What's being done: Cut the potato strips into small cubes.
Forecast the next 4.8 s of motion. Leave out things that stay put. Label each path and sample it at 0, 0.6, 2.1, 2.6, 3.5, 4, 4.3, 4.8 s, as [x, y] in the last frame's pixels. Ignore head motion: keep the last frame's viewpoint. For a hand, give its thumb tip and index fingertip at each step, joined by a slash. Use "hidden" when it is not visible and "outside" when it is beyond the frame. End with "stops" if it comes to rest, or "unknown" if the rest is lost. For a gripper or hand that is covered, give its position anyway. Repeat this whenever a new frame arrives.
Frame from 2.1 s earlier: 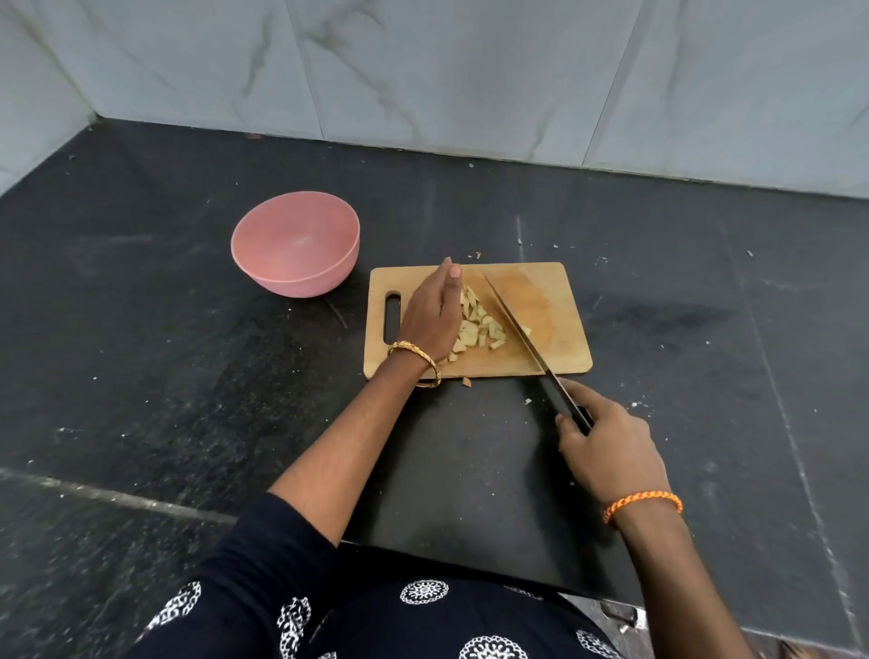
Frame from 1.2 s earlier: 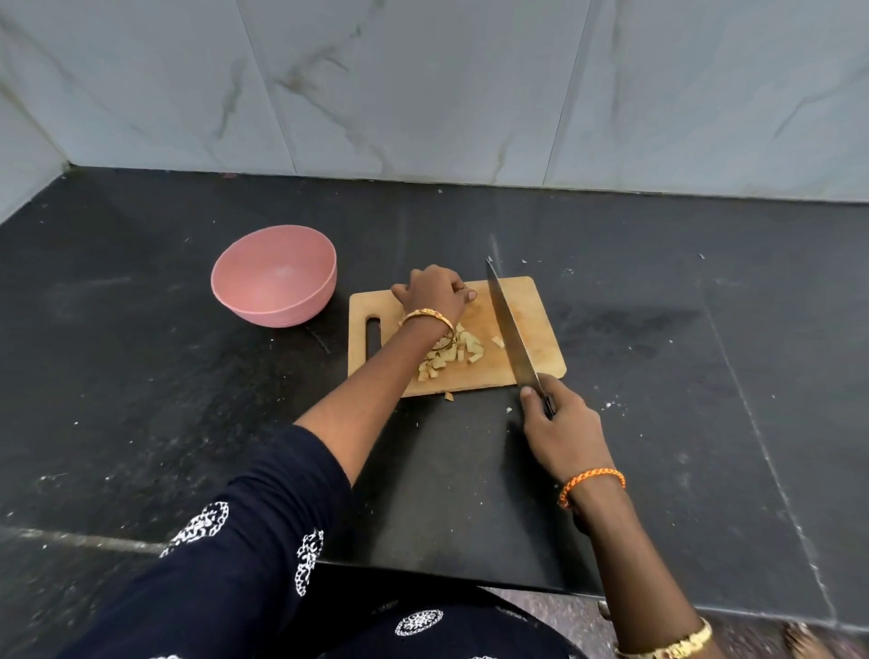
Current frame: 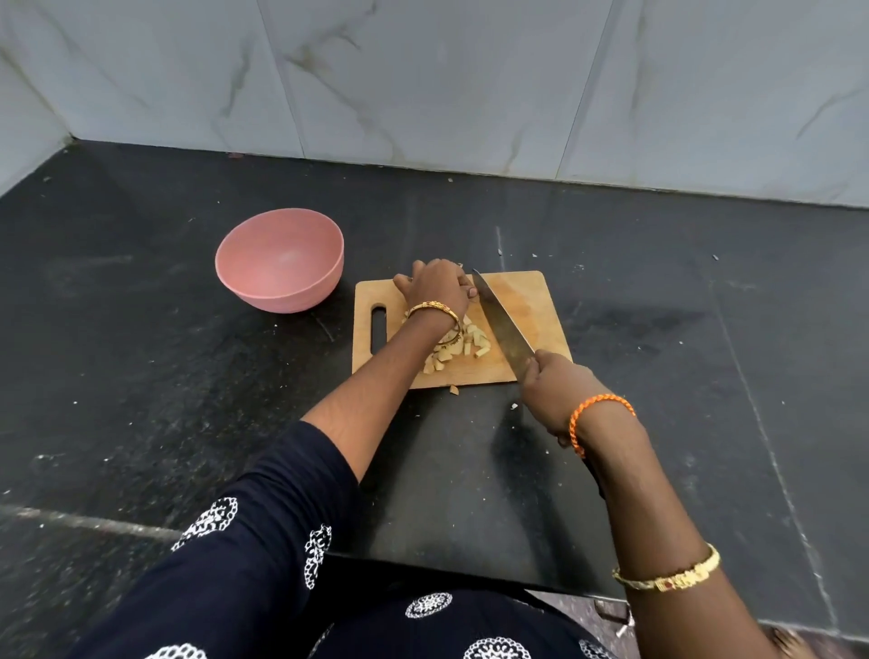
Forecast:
black-handled kitchen knife: [517, 353] [508, 366] [521, 367] [521, 376] [527, 396] [534, 386] [600, 351] [575, 327]
pile of chopped potato cubes: [459, 342] [434, 319] stops
left hand: [471, 283]/[471, 290] [401, 259]/[415, 269] [447, 389]/[445, 388] [439, 378]/[432, 379] [494, 267]/[449, 221] [428, 301]/[434, 297] [371, 317]/[380, 287] [391, 320]/[382, 288]
right hand: [525, 362]/[521, 377] [524, 380]/[523, 404] [532, 385]/[522, 372] [533, 391]/[517, 384] [524, 383]/[508, 390] [535, 409]/[537, 373] [596, 378]/[603, 363] [547, 343]/[553, 332]

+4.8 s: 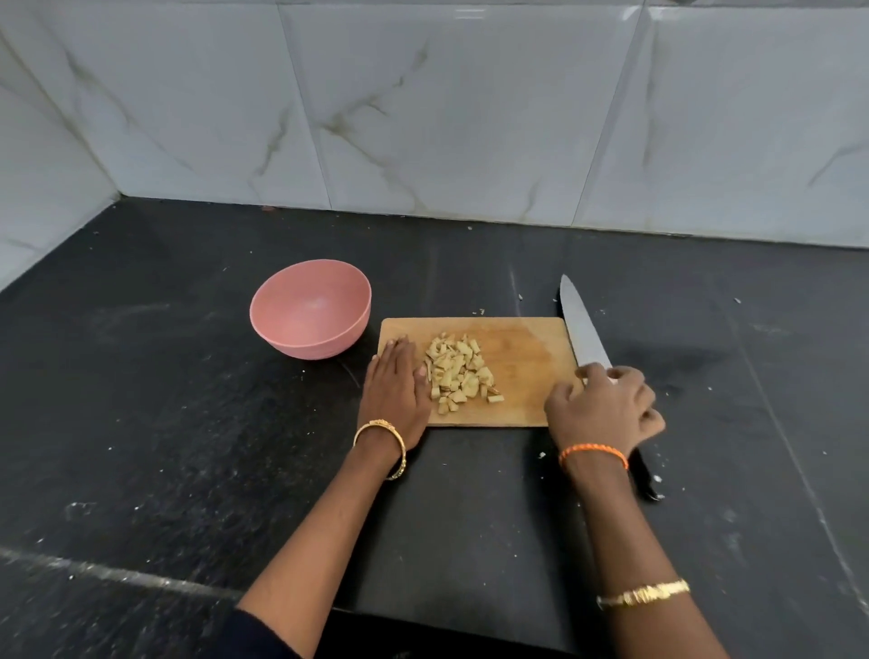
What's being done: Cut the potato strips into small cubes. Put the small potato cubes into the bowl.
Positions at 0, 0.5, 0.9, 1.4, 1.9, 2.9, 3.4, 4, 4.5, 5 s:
black-handled kitchen knife: [602, 374] [621, 391] stops
pile of chopped potato cubes: [458, 371] [458, 371] [458, 371] [425, 383] [429, 383] [466, 329] [307, 255] [298, 326] stops
left hand: [416, 366]/[407, 334] [418, 366]/[413, 334] [448, 390]/[427, 342] [434, 410]/[419, 346] [437, 410]/[425, 343] [470, 360]/[463, 338] [318, 293]/[313, 271] [301, 284]/[289, 280] [363, 286]/[370, 278] [398, 337]/[406, 322]
right hand: [574, 390]/[578, 379] [616, 434]/[613, 405] [499, 373]/[506, 344] [443, 356]/[445, 317] [455, 350]/[457, 326] [476, 357]/[474, 320] [332, 281]/[328, 249] [315, 283]/[315, 281] [422, 269]/[398, 274] [457, 367]/[442, 371]

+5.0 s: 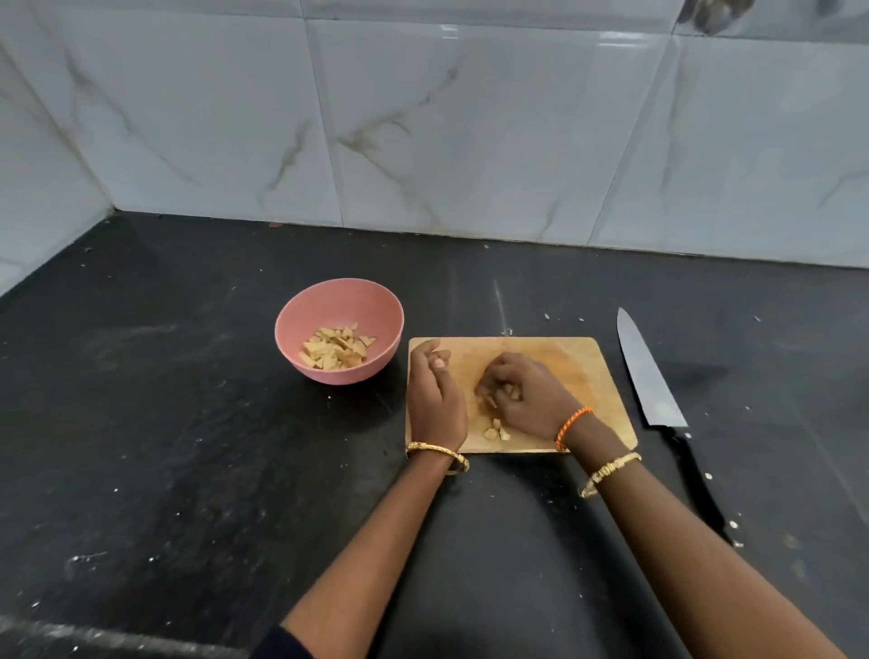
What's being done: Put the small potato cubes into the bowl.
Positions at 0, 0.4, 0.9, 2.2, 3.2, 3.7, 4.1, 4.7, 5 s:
small handful of potato cubes: [496, 419] [507, 394] [513, 390] [517, 378] hidden hidden hidden hidden hidden
few small potato bits: hidden hidden hidden hidden [494, 397] [501, 398] [506, 398] stops
left hand: [435, 359]/[440, 343] [442, 362]/[457, 357] [496, 424]/[469, 369] [502, 381]/[500, 369] [333, 290]/[332, 273] [452, 372]/[441, 339] [457, 390]/[461, 353] [496, 390]/[506, 379] [498, 395]/[507, 386]
right hand: [497, 389]/[479, 395] [490, 402]/[490, 373] [495, 393]/[510, 354] [505, 398]/[506, 377] [371, 281]/[368, 276] [470, 356]/[453, 351] [506, 391]/[500, 391] [517, 400]/[509, 389] [509, 409]/[509, 391]

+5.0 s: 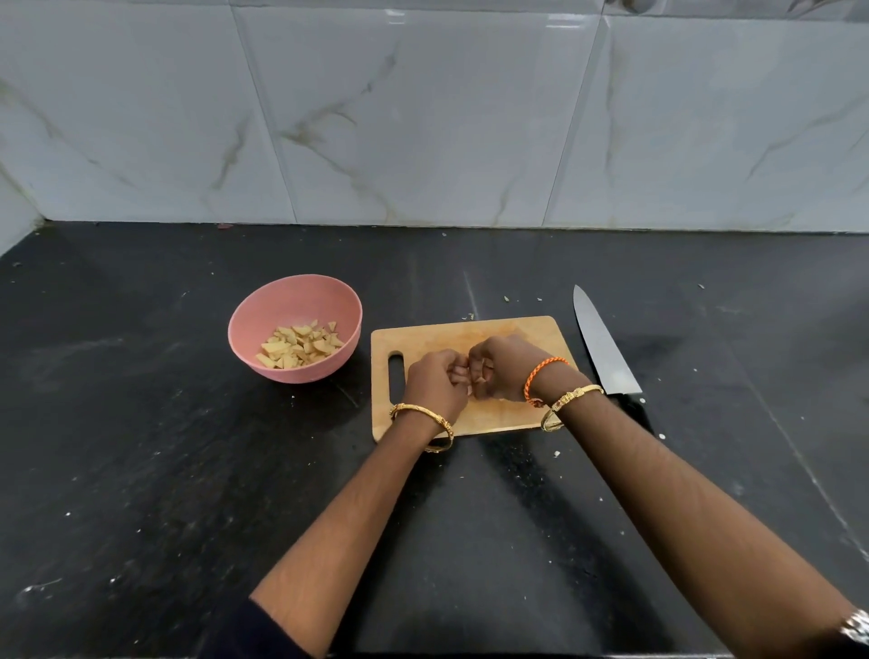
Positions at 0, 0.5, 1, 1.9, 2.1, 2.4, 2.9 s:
few small potato bits: [471, 380] [490, 396] [513, 342] [509, 393] [504, 398] [512, 399] [368, 286]
left hand: [461, 380]/[470, 370] [468, 383]/[468, 362] [492, 385]/[483, 380] [480, 383]/[480, 379] [493, 406]/[482, 388] [497, 418]/[494, 403] [354, 286]/[351, 284]
right hand: [474, 392]/[472, 375] [480, 393]/[482, 385] [511, 343]/[519, 338] [505, 389]/[505, 391] [502, 396]/[503, 398] [506, 397]/[505, 397] [371, 286]/[360, 285]

